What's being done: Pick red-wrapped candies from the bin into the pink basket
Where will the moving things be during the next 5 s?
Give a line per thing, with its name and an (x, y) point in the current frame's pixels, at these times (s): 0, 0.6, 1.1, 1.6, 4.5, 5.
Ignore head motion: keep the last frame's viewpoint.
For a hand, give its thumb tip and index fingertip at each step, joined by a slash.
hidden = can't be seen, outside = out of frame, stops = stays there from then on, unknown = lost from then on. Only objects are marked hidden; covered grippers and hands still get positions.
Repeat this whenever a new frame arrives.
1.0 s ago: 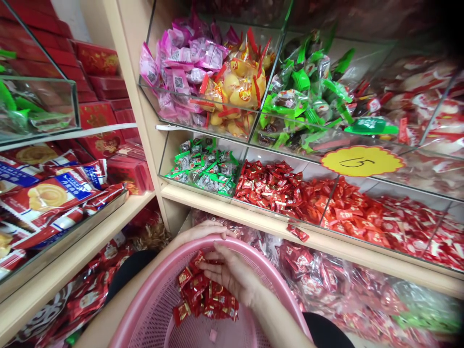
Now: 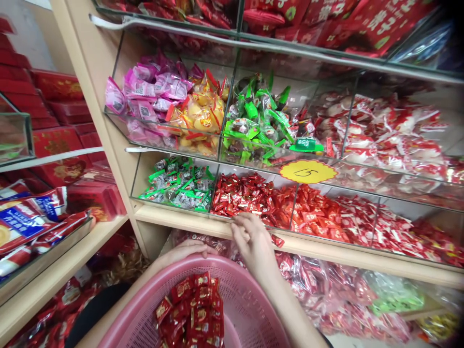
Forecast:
pink plastic basket: (199, 324) (195, 322) (191, 343) outside hidden outside
right hand: (230, 227)/(227, 220) (229, 218)/(236, 210) (236, 234)/(239, 211) (199, 297)/(192, 322) (160, 346)/(155, 344) outside

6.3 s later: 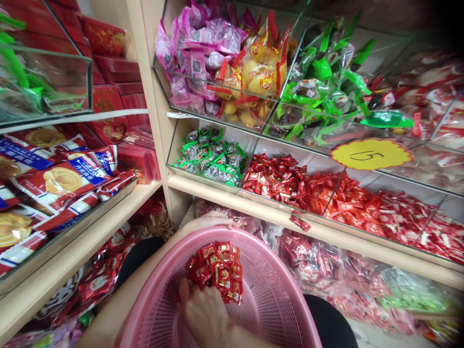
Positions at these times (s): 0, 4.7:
right hand: (182, 299)/(184, 281) (252, 192)/(247, 190)

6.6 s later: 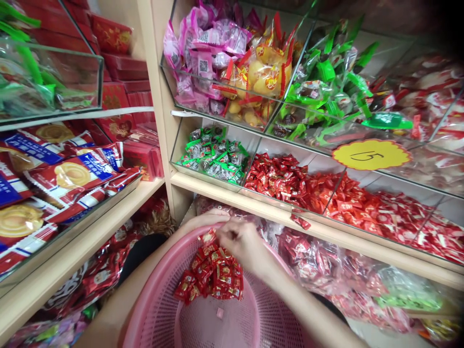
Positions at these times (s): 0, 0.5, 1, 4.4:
red-wrapped candy: (209, 237) (197, 259) hidden hidden
right hand: (223, 234)/(219, 242) (198, 259)/(198, 263) (249, 200)/(246, 202) (267, 182)/(268, 179)

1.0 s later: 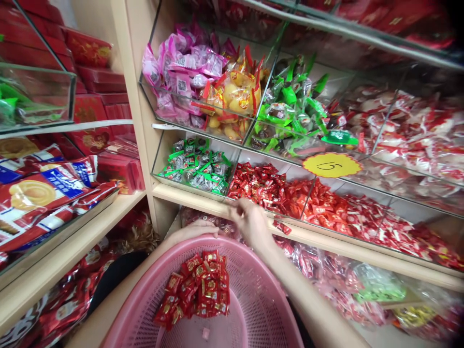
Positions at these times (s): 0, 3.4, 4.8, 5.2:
pink plastic basket: (205, 311) hidden (204, 323) (205, 325)
right hand: (233, 210)/(230, 212) (250, 191)/(252, 188) (226, 271)/(223, 269) outside

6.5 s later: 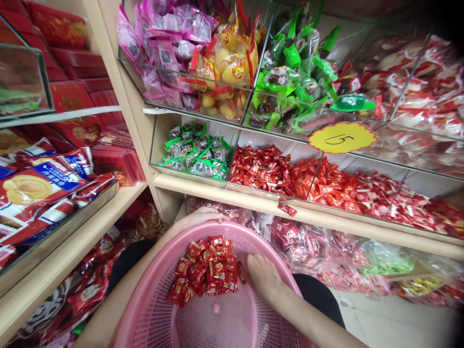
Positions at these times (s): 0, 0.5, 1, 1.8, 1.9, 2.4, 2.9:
pink plastic basket: (215, 297) (213, 296) (213, 296) (215, 293) (215, 290) (218, 284) (217, 291)
right hand: (247, 266)/(247, 267) (198, 244)/(202, 251) (221, 231)/(228, 240) (246, 252)/(239, 256) (246, 251)/(238, 253) (267, 177)/(269, 184) (264, 172)/(270, 179)

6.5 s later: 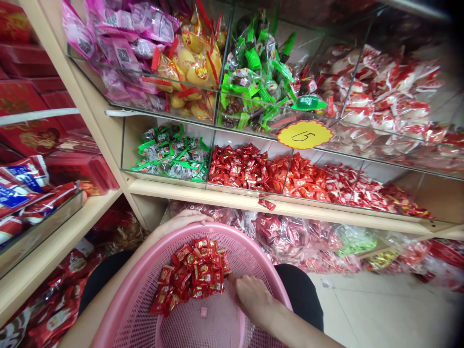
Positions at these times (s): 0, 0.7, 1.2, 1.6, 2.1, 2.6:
red-wrapped candy: hidden (262, 180) (261, 184) (236, 231) (224, 248) (230, 256)
right hand: (244, 289)/(232, 284) (264, 175)/(266, 170) (264, 175)/(268, 173) (234, 237)/(237, 239) (221, 250)/(228, 254) (229, 259)/(230, 262)

